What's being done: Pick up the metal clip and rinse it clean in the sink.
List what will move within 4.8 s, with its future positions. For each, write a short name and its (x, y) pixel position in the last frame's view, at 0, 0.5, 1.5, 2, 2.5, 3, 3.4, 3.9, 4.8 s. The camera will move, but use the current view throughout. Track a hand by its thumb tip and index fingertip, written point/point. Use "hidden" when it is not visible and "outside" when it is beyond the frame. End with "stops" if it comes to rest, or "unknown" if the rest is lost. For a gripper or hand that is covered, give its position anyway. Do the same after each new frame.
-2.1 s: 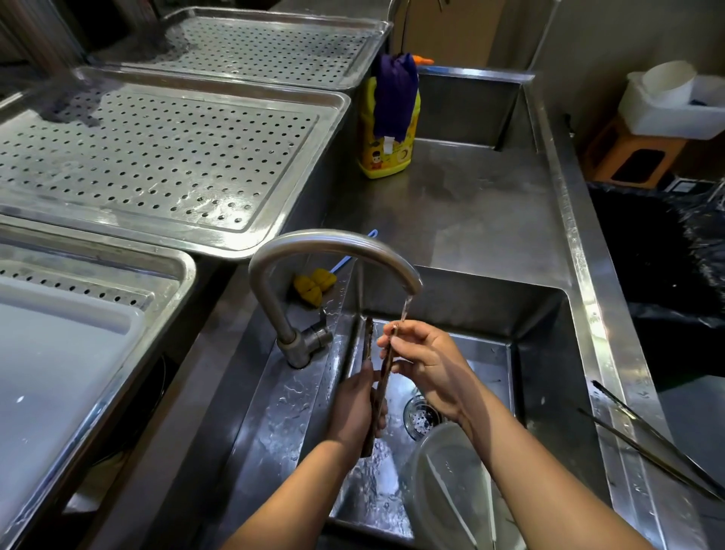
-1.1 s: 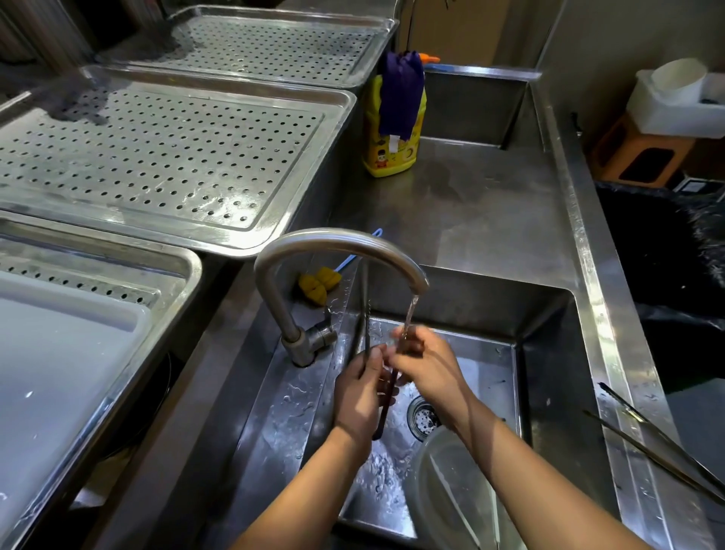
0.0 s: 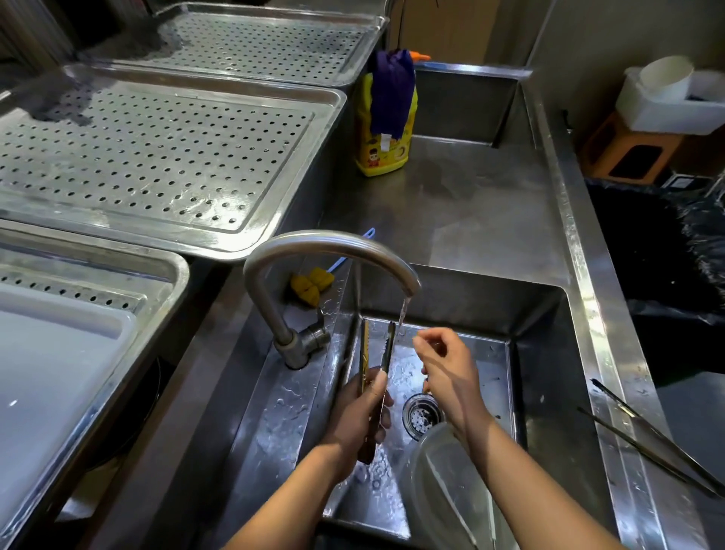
metal tongs: (375, 386) (377, 373) (373, 385) (369, 390) (382, 382) (393, 367) (407, 387) (428, 373) (381, 338)
left hand: (389, 372)/(392, 384) (387, 370)/(391, 388) (377, 352)/(388, 370) (367, 351)/(389, 376) (381, 339)/(403, 362) (389, 315)/(425, 338) (388, 322)/(408, 345) (402, 305)/(407, 323) (324, 411)/(323, 378)
right hand: (410, 339)/(405, 339) (395, 333)/(386, 342) (395, 318)/(384, 319) (386, 312)/(383, 331) (380, 329)/(377, 331) (407, 331)/(401, 321) (395, 362)/(396, 331) (398, 365)/(404, 331) (365, 301)/(385, 307)

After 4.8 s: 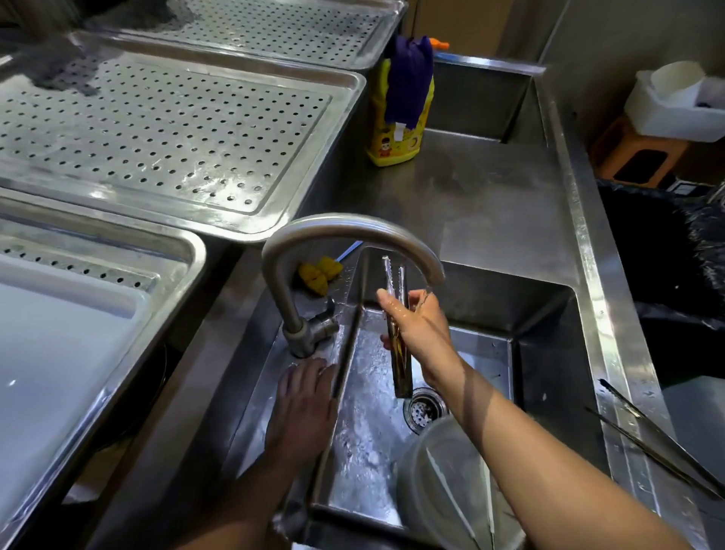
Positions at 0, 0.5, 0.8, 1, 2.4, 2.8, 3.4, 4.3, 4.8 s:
metal tongs: (398, 329) (442, 410) (475, 475) (475, 495) (461, 485) stops
metal tongs: (659, 445) (659, 445) (659, 445) (659, 445) (659, 445) (655, 441) (619, 428) (399, 413) (373, 395)
left hand: (330, 400)/(329, 368) (321, 394)/(322, 365) (325, 395)/(321, 363) (328, 395)/(322, 362) (345, 423)/(343, 385) (336, 429)/(328, 387) (338, 426)/(327, 385) (395, 442)/(406, 428) (373, 425)/(378, 398)
right hand: (380, 290)/(399, 298) (416, 383)/(440, 386) (443, 450)/(463, 450) (444, 463)/(474, 448) (568, 437)/(573, 419) (617, 450)/(662, 419) (592, 432)/(615, 411) (404, 400)/(407, 405) (399, 365)/(389, 367)

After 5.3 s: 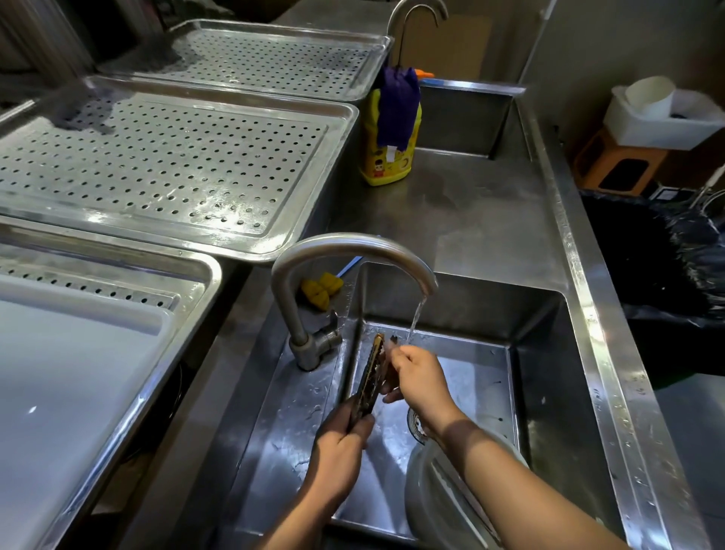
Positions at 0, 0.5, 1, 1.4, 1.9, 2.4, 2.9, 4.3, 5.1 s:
metal tongs: (369, 391) (369, 390) (379, 391) (388, 388) (389, 392) (390, 380) (397, 383) (398, 371) (392, 362)
left hand: (369, 420)/(377, 400) (373, 418)/(377, 410) (385, 418)/(388, 420) (391, 416)/(400, 418) (393, 405)/(401, 403) (388, 371)/(405, 374) (390, 360)/(407, 390) (407, 368)/(414, 370) (399, 376)/(407, 376)
right hand: (384, 350)/(386, 371) (388, 356)/(383, 356) (399, 349)/(396, 360) (407, 348)/(402, 356) (407, 343)/(400, 349) (407, 313)/(402, 333) (411, 326)/(401, 333) (408, 357)/(406, 346) (410, 330)/(403, 338)

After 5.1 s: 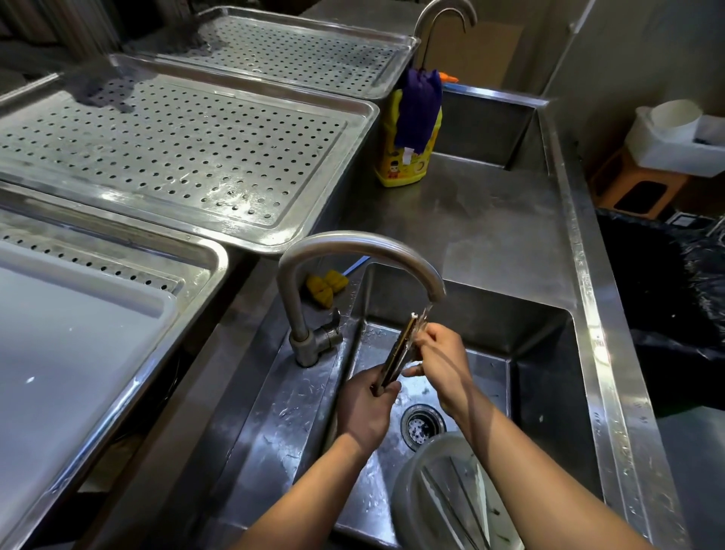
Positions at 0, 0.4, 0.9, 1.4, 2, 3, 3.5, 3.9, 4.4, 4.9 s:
metal tongs: (392, 366) (388, 369) (390, 376) (378, 374) (387, 376) (377, 374) (371, 370) (405, 371) (421, 377) (437, 355)
left hand: (397, 381)/(405, 382) (393, 384)/(405, 382) (391, 395)/(381, 408) (391, 387)/(391, 379) (377, 395)/(381, 399) (374, 387)/(379, 391) (375, 384)/(374, 389) (403, 356)/(416, 372) (414, 350)/(429, 363) (407, 299)/(414, 312)
right hand: (413, 335)/(405, 343) (409, 336)/(403, 331) (422, 330)/(408, 347) (398, 342)/(388, 343) (413, 345)/(403, 357) (409, 346)/(398, 351) (401, 338)/(386, 337) (410, 331)/(406, 340) (415, 363)/(412, 352) (429, 351)/(423, 332)

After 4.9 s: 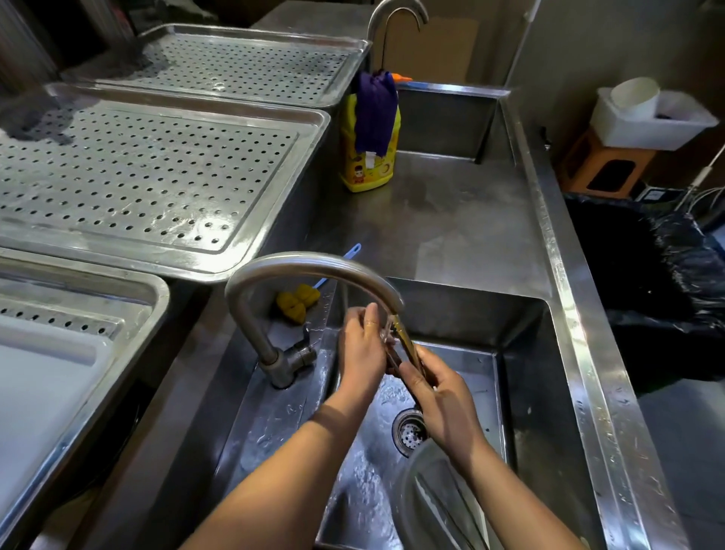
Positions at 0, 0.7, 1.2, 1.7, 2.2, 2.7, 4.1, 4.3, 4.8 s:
metal tongs: (408, 365) (414, 382) (396, 361) (336, 332) (360, 344) (401, 362) (453, 518) stops
left hand: (374, 309)/(382, 322) (387, 359)/(393, 356) (359, 334)/(379, 342) (329, 345)/(322, 317) (347, 335)/(356, 328) (314, 425)/(313, 398) (295, 426)/(297, 397) stops
right hand: (398, 363)/(391, 343) (418, 380)/(415, 387) (399, 363)/(403, 383) (337, 318)/(345, 352) (367, 360)/(369, 345) (396, 387)/(403, 380) (386, 437)/(393, 421) (332, 385)/(338, 374) (312, 327)/(305, 344)

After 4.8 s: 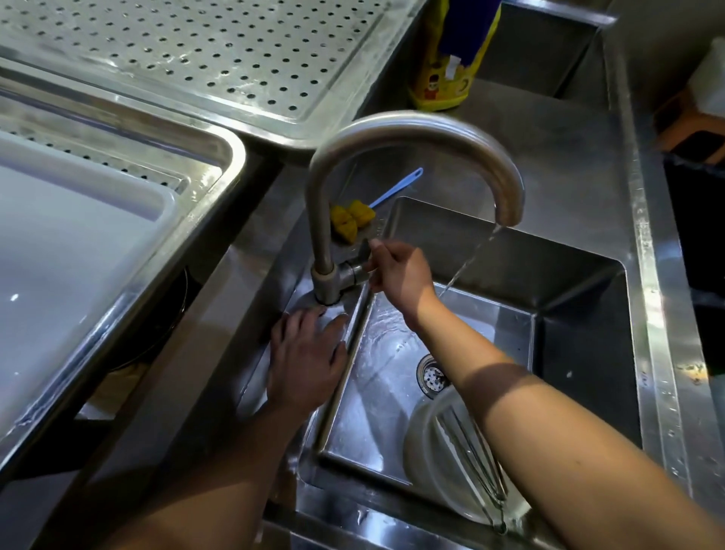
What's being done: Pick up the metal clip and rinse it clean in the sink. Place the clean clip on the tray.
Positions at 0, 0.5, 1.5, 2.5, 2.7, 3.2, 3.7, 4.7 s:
metal tongs: (473, 457) (473, 457) (473, 457) (478, 451) (480, 452) (488, 460) (497, 460) (550, 424)
metal tongs: (480, 454) (480, 454) (480, 454) (492, 451) (494, 452) (497, 458) (512, 455) (569, 427)
white-tipped tongs: (473, 468) (473, 468) (473, 468) (472, 468) (473, 467) (470, 464) (457, 455) (460, 421)
left hand: (338, 346)/(340, 318) (337, 346)/(339, 320) (339, 348)/(340, 318) (471, 460)/(480, 468) (473, 465)/(482, 474) (470, 454)/(477, 464) (480, 453)/(472, 449) (486, 452)/(472, 413)
right hand: (374, 242)/(366, 259) (357, 235)/(356, 253) (435, 327)/(424, 320) (484, 453)/(490, 443) (475, 454)/(486, 449) (469, 461)/(483, 460) (493, 479)/(505, 458) (540, 453)/(556, 420)

